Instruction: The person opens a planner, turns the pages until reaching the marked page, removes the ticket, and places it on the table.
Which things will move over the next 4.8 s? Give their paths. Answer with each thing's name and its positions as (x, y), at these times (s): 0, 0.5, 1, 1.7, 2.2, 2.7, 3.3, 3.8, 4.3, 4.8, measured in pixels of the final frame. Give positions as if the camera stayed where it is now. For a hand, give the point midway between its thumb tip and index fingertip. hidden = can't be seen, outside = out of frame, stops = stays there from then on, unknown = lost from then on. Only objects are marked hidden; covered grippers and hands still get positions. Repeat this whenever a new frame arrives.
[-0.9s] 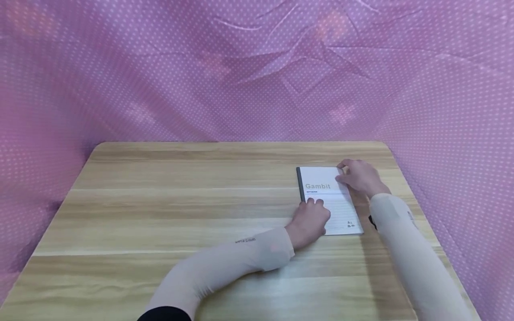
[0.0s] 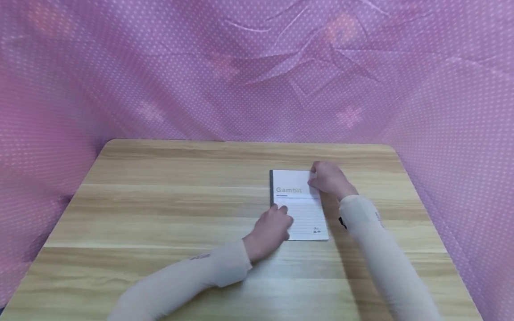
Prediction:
white Gambit notebook: (297, 204) (271, 205) (272, 204) (271, 203) (271, 202) (270, 202) (260, 203) (243, 202) stops
left hand: (284, 231) (258, 233) (258, 231) (259, 231) (260, 225) (260, 222) (248, 237) (222, 237) stops
right hand: (307, 176) (283, 177) (283, 176) (282, 168) (280, 161) (279, 158) (239, 175) (261, 187) (266, 191) (280, 174)

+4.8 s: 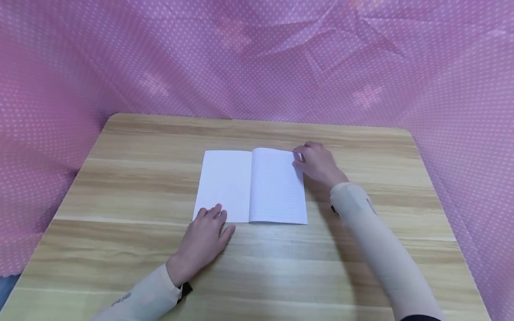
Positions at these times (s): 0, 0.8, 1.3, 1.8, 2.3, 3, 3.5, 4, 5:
left hand: (226, 222) (226, 222) (237, 207) (233, 204) (200, 213) (203, 201) (204, 206) (204, 206) (243, 202)
right hand: (290, 157) (286, 145) (271, 138) (270, 140) (285, 148) (291, 159) (291, 158) (289, 151) (267, 138)

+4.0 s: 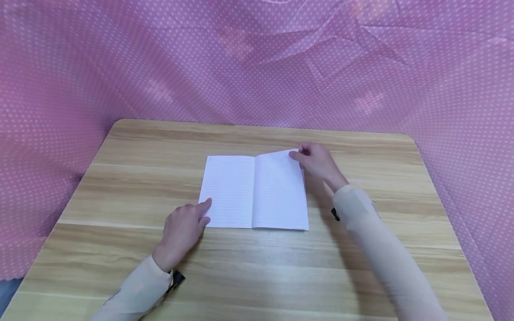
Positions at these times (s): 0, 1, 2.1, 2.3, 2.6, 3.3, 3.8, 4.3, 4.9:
left hand: (206, 210) (245, 207) (205, 206) (209, 206) (210, 209) (210, 209) (219, 204) (234, 202) (202, 212)
right hand: (290, 156) (269, 144) (289, 163) (289, 163) (291, 161) (286, 151) (269, 141) (264, 142) (289, 157)

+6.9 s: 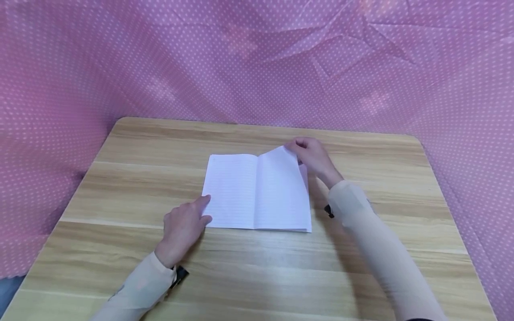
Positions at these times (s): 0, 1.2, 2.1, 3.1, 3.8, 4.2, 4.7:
left hand: (206, 208) (214, 207) (208, 203) (211, 207) (210, 206) (229, 202) (227, 207)
right hand: (283, 149) (268, 149) (292, 164) (291, 155) (275, 145) (270, 145) (266, 147)

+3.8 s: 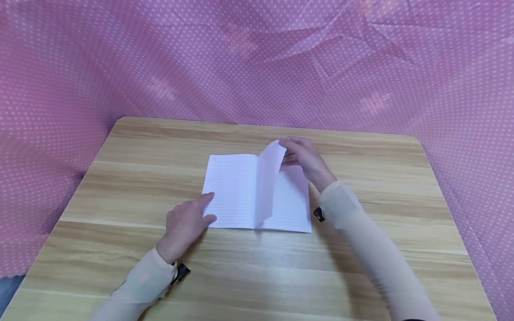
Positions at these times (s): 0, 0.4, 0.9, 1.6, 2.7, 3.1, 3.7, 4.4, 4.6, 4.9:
left hand: (210, 206) (229, 201) (227, 207) (204, 219) (211, 208) (211, 208) (211, 205) (216, 205) (209, 209) (203, 215)
right hand: (275, 145) (270, 145) (267, 147) (296, 161) (295, 158) (292, 154) (273, 145) (264, 149) (268, 154) (272, 165)

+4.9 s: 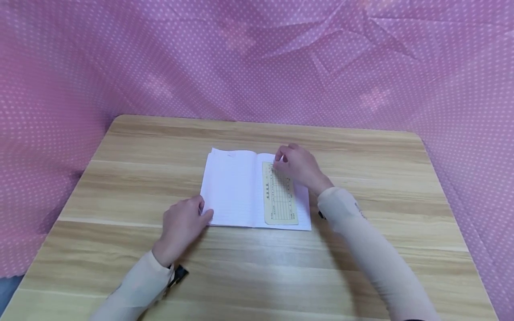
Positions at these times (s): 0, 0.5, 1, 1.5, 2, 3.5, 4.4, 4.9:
pale yellow paper ticket: (279, 193) (280, 193) (283, 195) (287, 193) (338, 194) (335, 199) stops
left hand: (201, 214) (208, 203) (207, 204) (208, 204) (209, 202) (215, 167) (216, 152) (241, 134)
right hand: (271, 163) (275, 166) (279, 172) (283, 171) (330, 170) (284, 229) stops

